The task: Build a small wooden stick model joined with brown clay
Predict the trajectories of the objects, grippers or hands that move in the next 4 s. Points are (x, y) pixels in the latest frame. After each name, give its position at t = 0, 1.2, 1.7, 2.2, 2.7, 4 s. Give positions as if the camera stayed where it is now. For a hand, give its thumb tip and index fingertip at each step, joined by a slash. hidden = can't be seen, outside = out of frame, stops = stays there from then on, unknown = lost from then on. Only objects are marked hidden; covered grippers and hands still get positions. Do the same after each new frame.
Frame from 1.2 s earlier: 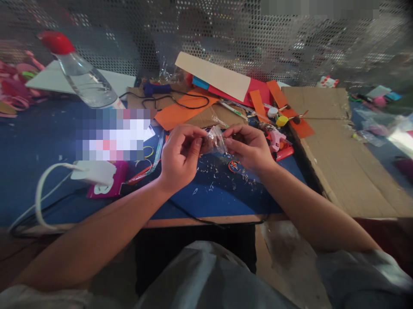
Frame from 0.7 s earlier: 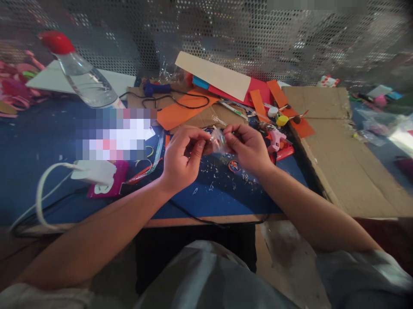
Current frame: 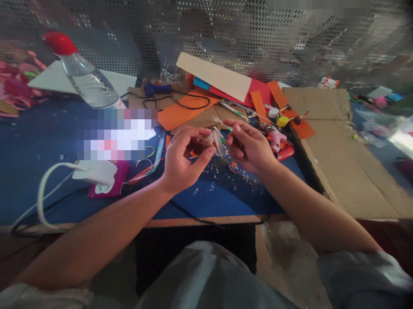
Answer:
small clear plastic bag of brown clay: (216, 142) (205, 116) stops
left hand: (216, 151)/(212, 134) (191, 145)/(182, 119) (215, 168)/(220, 146) (220, 159)/(219, 172) (214, 183)/(236, 186) (194, 140)/(236, 138)
right hand: (233, 125)/(228, 127) (217, 94)/(226, 80) (217, 144)/(212, 122) (210, 170)/(198, 149) (215, 207)/(190, 153) (164, 256)/(138, 186)

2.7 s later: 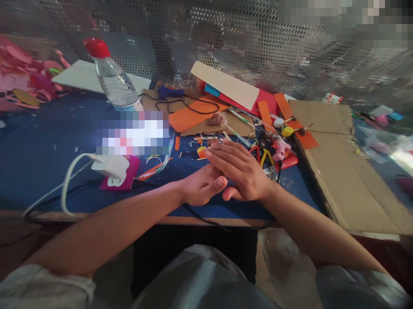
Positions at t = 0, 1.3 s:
left hand: (226, 181)/(243, 188) (206, 142)/(244, 143)
right hand: (225, 205)/(203, 153) (173, 248)/(155, 179)

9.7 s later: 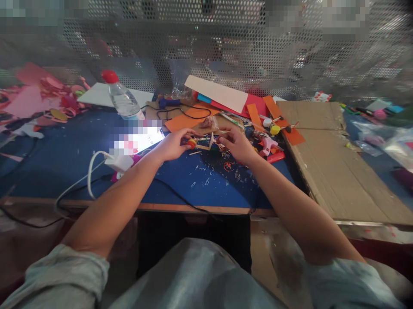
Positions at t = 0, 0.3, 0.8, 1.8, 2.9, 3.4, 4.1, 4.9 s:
wooden stick model with colored clay balls: (203, 143) (203, 144) (200, 145) (201, 150) (193, 141) stops
left hand: (191, 147)/(196, 134) (190, 145)/(198, 135) (187, 144)/(198, 138) (193, 131)/(197, 118) (218, 144)/(206, 153) (217, 145)/(213, 149) (221, 147)/(221, 157) (219, 147)/(219, 153)
right hand: (216, 139)/(219, 130) (212, 144)/(213, 135) (205, 151)/(207, 140) (210, 148)/(216, 142) (213, 155)/(219, 143) (214, 159)/(213, 146) (216, 156)/(211, 144) (219, 147)/(215, 142)

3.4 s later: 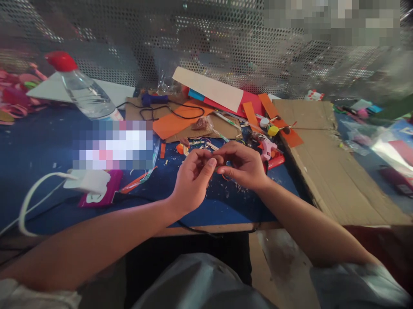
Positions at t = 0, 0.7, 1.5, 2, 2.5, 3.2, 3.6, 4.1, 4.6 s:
left hand: (221, 157)/(213, 160) (225, 161)/(222, 169) (221, 158)/(219, 163) (224, 165)/(224, 150) (216, 162)/(231, 154) (226, 169)/(234, 155) (219, 160)/(228, 153) (221, 166)/(228, 154) (223, 175)/(235, 149)
right hand: (216, 174)/(213, 156) (218, 169)/(210, 154) (221, 157)/(214, 150) (218, 162)/(223, 149) (227, 169)/(221, 134) (225, 168)/(218, 136) (226, 166)/(217, 137) (224, 164)/(214, 143) (225, 164)/(217, 140)

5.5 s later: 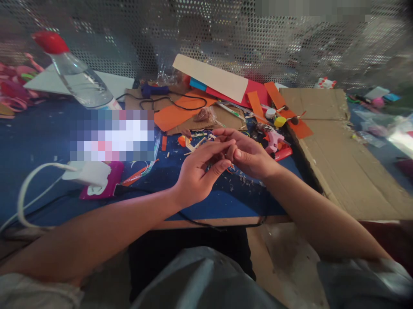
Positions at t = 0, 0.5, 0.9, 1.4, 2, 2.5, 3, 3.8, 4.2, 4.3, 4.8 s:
left hand: (232, 165)/(238, 143) (239, 176)/(237, 148) (240, 174)/(236, 155) (225, 150)/(217, 142) (225, 148)/(218, 142) (224, 148)/(217, 144) (220, 144)/(221, 148) (219, 143)/(219, 150) (224, 146)/(221, 151) stops
right hand: (234, 154)/(214, 133) (226, 156)/(210, 138) (233, 156)/(208, 144) (222, 169)/(221, 137) (224, 159)/(222, 137) (223, 158)/(222, 139) (223, 159)/(220, 142) (219, 161)/(217, 143) stops

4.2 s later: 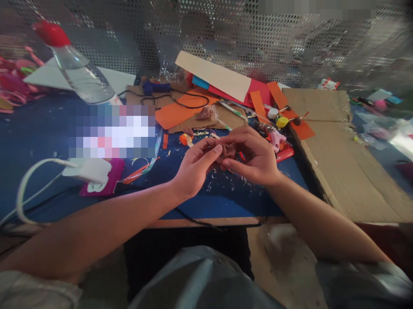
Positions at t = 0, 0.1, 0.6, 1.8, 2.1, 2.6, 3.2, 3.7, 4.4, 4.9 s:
left hand: (227, 145)/(223, 151) (227, 146)/(224, 151) (225, 144)/(223, 150) (226, 142)/(230, 150) (225, 141)/(229, 149) (223, 140)/(229, 147) stops
right hand: (220, 164)/(218, 142) (220, 163)/(218, 143) (219, 162)/(218, 141) (220, 158)/(222, 143) (221, 154)/(223, 143) (223, 152)/(222, 146) (225, 151)/(223, 143) (226, 150)/(222, 144) (222, 158)/(221, 141) (223, 152)/(222, 144)

